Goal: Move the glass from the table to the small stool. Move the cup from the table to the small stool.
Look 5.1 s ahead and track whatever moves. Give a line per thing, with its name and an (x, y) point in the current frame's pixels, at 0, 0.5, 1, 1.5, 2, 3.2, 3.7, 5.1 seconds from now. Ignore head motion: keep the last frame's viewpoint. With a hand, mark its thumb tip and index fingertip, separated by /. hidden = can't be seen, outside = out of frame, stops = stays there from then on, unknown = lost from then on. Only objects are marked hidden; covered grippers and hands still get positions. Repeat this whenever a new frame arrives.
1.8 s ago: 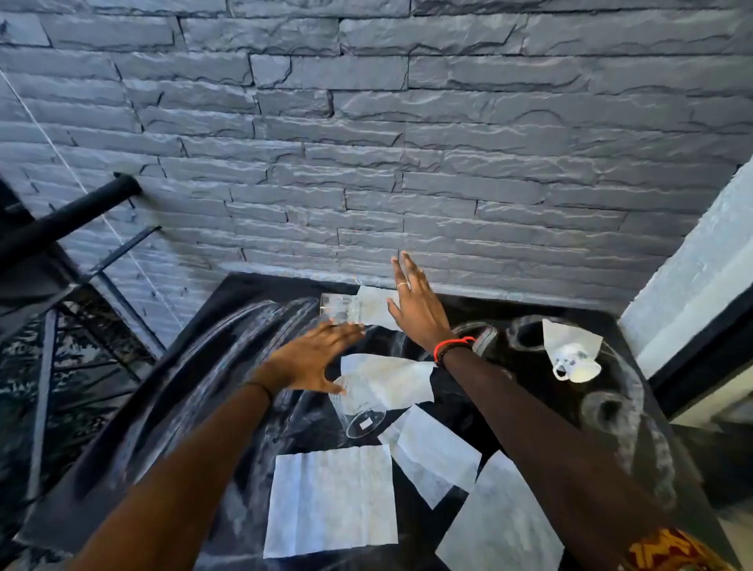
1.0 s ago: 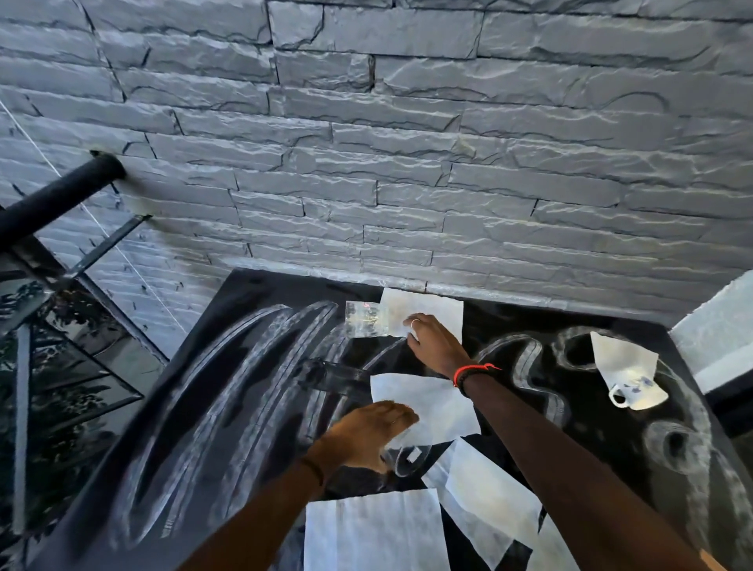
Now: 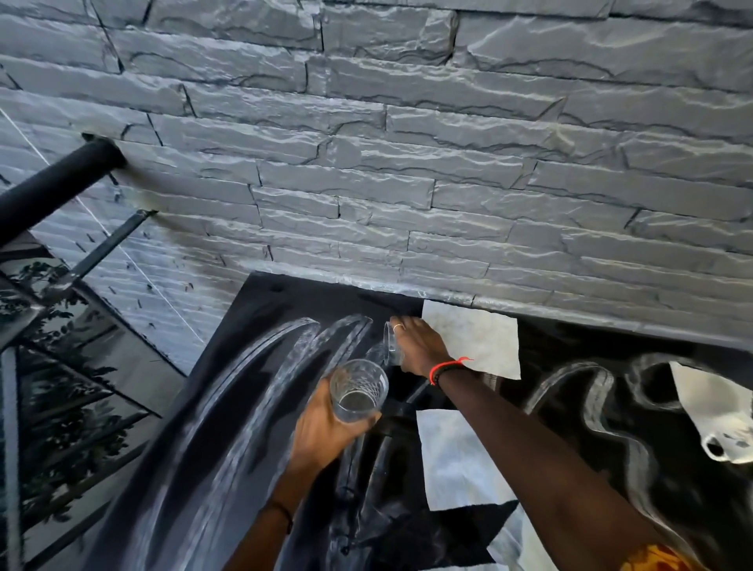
large clear drinking glass: (358, 391) (342, 429) outside outside outside outside outside hidden
small clear drinking glass: (394, 343) (389, 364) (319, 524) outside outside outside outside hidden
left hand: (382, 417)/(341, 371) (375, 448)/(323, 401) outside outside outside outside outside outside
right hand: (405, 358)/(394, 314) (378, 393)/(407, 330) outside/(334, 478) outside outside outside outside outside

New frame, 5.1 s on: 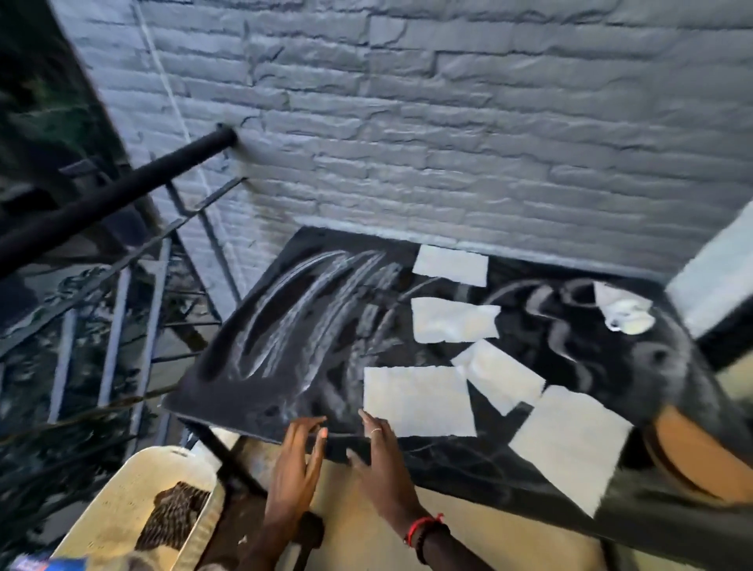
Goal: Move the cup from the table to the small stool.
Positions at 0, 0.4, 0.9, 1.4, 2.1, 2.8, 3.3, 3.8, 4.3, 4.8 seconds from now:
white cup with blue pattern: (629, 317) (629, 317) (629, 317) (629, 317) (629, 317) (640, 317) (642, 323) (636, 312) (570, 317) (458, 353)
brown semicircular tissue holder: (702, 459) (702, 459) (715, 454) (704, 436) (689, 392) stops
left hand: (325, 434)/(327, 427) (463, 392)/(459, 387) (593, 396)/(591, 389) (618, 377)/(618, 374) (606, 340)/(605, 337) (621, 315)/(660, 312) (619, 329)/(656, 317) (625, 332)/(630, 302) (570, 340)/(561, 308) (463, 374)/(443, 339)
right hand: (350, 450)/(361, 406) (488, 400)/(499, 377) (660, 459)/(685, 448) (691, 429)/(712, 425) (708, 363)/(711, 382) (675, 334)/(669, 344) (669, 332)/(664, 341) (656, 331)/(648, 340) (592, 330)/(585, 338) (474, 349)/(470, 357)

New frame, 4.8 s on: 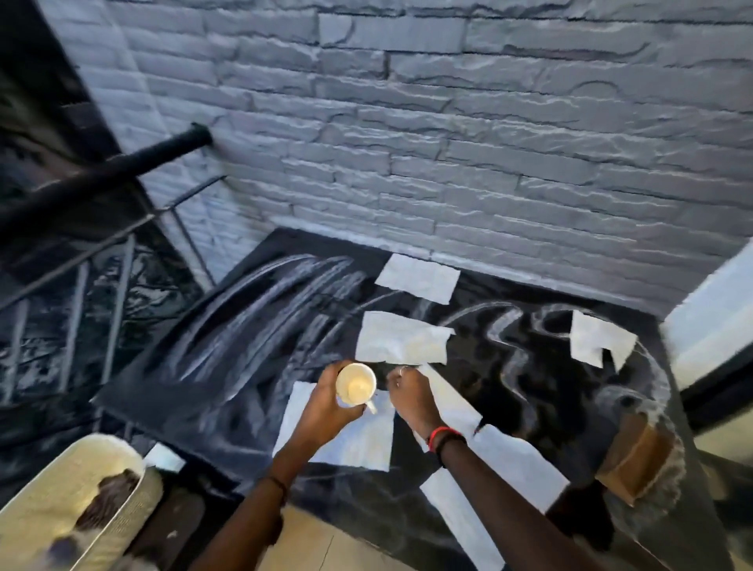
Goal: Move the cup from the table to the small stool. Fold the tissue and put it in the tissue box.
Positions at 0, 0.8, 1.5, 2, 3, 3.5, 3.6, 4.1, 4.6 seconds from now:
white cup with blue pattern: (355, 385) outside (159, 545) (169, 542) (161, 542) stops
white tissue sheet: (500, 489) (500, 489) (500, 489) (500, 489) (500, 489) (500, 489) (500, 489) (500, 489) (484, 506)
left hand: (369, 406)/(353, 366) outside/(109, 562) outside/(147, 552) outside/(157, 556) outside/(156, 552) (271, 434)/(269, 436) (296, 425)/(296, 429) (409, 428)/(416, 437) (471, 413)/(461, 412)
right hand: (393, 378)/(390, 386) (178, 503)/(175, 496) (184, 516)/(177, 510) (201, 506)/(196, 497) (201, 486)/(197, 477) (316, 443)/(312, 436) (346, 442)/(343, 435) (483, 441)/(474, 441) (504, 428)/(507, 422)

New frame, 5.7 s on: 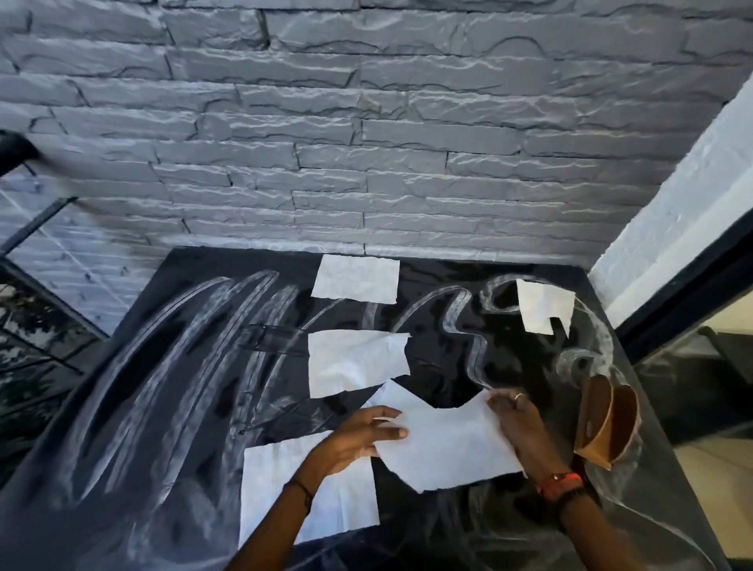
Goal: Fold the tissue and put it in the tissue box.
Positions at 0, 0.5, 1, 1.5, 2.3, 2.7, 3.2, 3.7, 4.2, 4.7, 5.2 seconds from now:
white tissue sheet: (449, 444) (339, 480) (313, 491) (322, 500) (322, 500) (322, 500) (322, 500) (322, 500) hidden hidden hidden
white tissue sheet: (356, 360) (356, 360) (356, 360) (356, 360) (344, 352) (362, 342) (319, 408) (316, 446) (296, 486) (300, 496) (298, 497)
left hand: (406, 435)/(405, 420) (297, 453)/(296, 435) (265, 465)/(257, 438) (272, 381)/(278, 382) (342, 310)/(346, 306) (337, 318)/(354, 342) (280, 380)/(325, 377) (261, 439)/(323, 436) (247, 481)/(246, 448) (254, 490)/(248, 455) (255, 481)/(242, 446)
right hand: (490, 401)/(484, 400) (384, 445)/(387, 427) (352, 464)/(354, 447) (407, 371)/(400, 376) (359, 328)/(360, 322) (349, 315)/(348, 309) (300, 388)/(294, 377) (313, 401)/(308, 394) (340, 439)/(355, 422) (348, 460)/(364, 446) (350, 461)/(362, 446)

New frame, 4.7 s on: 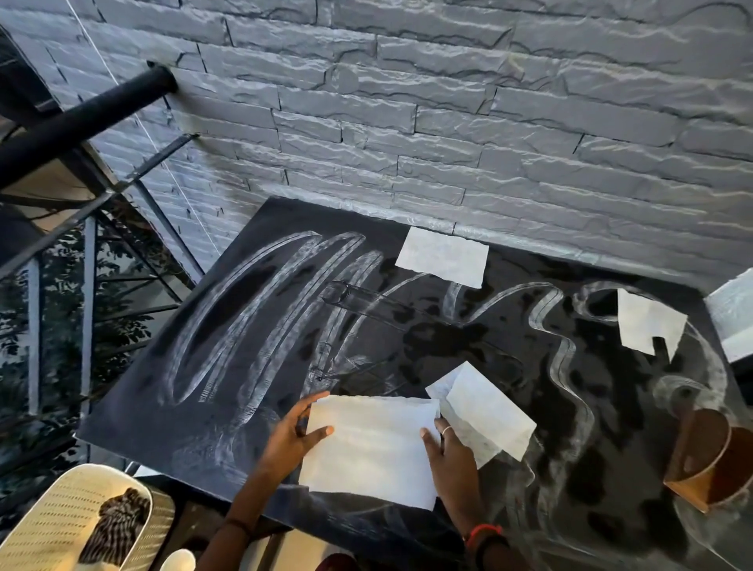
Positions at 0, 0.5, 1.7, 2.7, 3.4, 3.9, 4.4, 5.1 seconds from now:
white tissue sheet: (484, 412) (484, 412) (501, 405) (371, 447) (373, 456) stops
left hand: (329, 432)/(327, 400) (330, 425)/(321, 390) (488, 397)/(478, 371) (331, 417)/(315, 417) (330, 359)/(316, 372) (377, 270)/(376, 277) (401, 260)/(393, 261) (406, 248)/(404, 235)
right hand: (422, 428)/(435, 419) (421, 430)/(432, 419) (528, 363)/(524, 365) (425, 430)/(430, 426) (438, 394)/(439, 398) (489, 295)/(483, 295) (472, 277)/(481, 290) (476, 260)/(479, 253)

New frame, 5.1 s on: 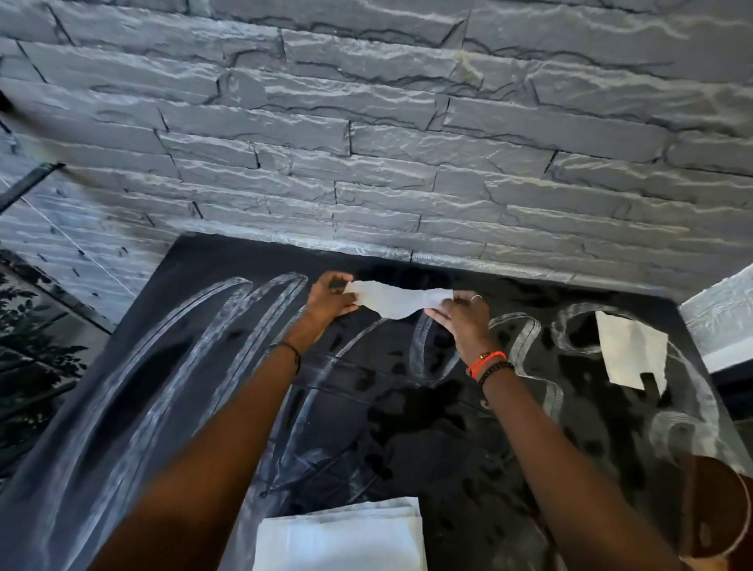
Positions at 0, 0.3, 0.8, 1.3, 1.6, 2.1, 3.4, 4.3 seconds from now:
white tissue sheet: (398, 300) (378, 338) (341, 441) (338, 569) (343, 568) (341, 545) stops
white tissue sheet: (632, 351) (632, 351) (632, 351) (632, 351) (632, 351) (632, 351) (633, 349) (543, 405)
left hand: (357, 298)/(353, 282) (329, 340)/(337, 322) (266, 489)/(272, 447) outside outside (361, 489)/(358, 489) (661, 367)/(636, 335) (499, 424)/(483, 447)
right hand: (443, 306)/(446, 297) (428, 350)/(425, 323) (408, 477)/(405, 441) outside outside (526, 514)/(521, 509) (669, 347)/(665, 346) (641, 385)/(631, 373)

